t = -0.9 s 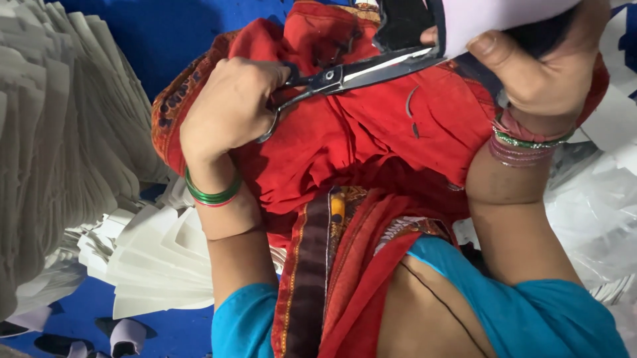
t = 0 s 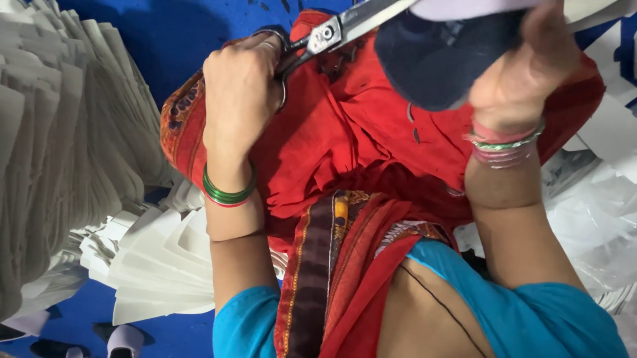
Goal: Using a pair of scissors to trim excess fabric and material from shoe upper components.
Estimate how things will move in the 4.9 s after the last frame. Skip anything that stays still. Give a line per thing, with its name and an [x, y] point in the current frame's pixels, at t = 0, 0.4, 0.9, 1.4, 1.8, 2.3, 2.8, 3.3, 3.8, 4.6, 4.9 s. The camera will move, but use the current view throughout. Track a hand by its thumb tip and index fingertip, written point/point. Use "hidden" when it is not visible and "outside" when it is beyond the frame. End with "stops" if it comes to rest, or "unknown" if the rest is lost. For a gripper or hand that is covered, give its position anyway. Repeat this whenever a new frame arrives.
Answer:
large metal scissors with black handles: [326, 35] [352, 31] [348, 47] [371, 36] [367, 39] [389, 44] [394, 51] [393, 46] [377, 32] [385, 30] [378, 30]
lavender and black shoe upper: [458, 40] [473, 22] [498, 11] [487, 16] [484, 10] [501, 8] [508, 11] [509, 15] [468, 6] [481, 9] [468, 18]
left hand: [268, 72]/[268, 65] [298, 76]/[299, 52] [287, 88]/[290, 67] [318, 77]/[318, 67] [316, 95]/[316, 60] [341, 99]/[339, 77] [373, 94]/[347, 98] [368, 101]/[346, 88] [339, 85]/[325, 79] [333, 84]/[333, 63] [330, 88]/[326, 73]
right hand: [512, 21]/outside outside [501, 5]/outside outside outside [486, 4]/outside [459, 9]/outside [458, 16]/outside [504, 3]/outside [490, 2]/outside outside

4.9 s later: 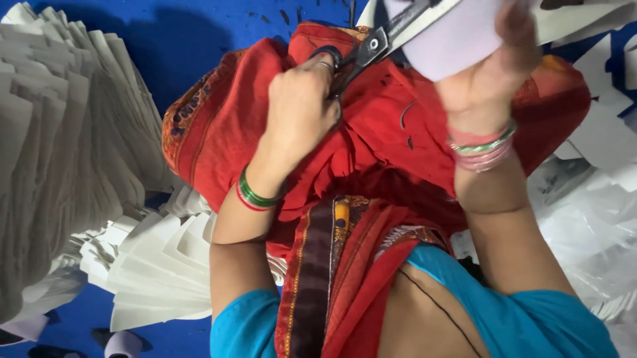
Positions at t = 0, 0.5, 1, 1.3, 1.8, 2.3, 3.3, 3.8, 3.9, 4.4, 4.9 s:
large metal scissors with black handles: [374, 44] [367, 49] [377, 59] [366, 52] [377, 55] [266, 22] outside outside outside outside outside
lavender and black shoe upper: [458, 32] [470, 32] [498, 24] [476, 34] [456, 32] [474, 20] [254, 47] hidden hidden hidden hidden
pink and black shoe upper: [412, 43] [412, 43] [412, 43] [412, 43] [412, 43] [412, 43] [412, 43] [376, 95] [354, 93] [141, 325] outside
left hand: [328, 97]/[325, 83] [319, 85]/[318, 58] [333, 102]/[335, 84] [323, 94]/[323, 63] [355, 89]/[339, 92] [321, 55]/[313, 53] [204, 7]/outside outside outside outside [261, 7]/outside
right hand: [504, 13]/outside [497, 11]/outside [529, 9]/outside [503, 16]/outside [498, 9]/outside outside [486, 15]/[490, 6] outside outside outside [315, 90]/[252, 47]

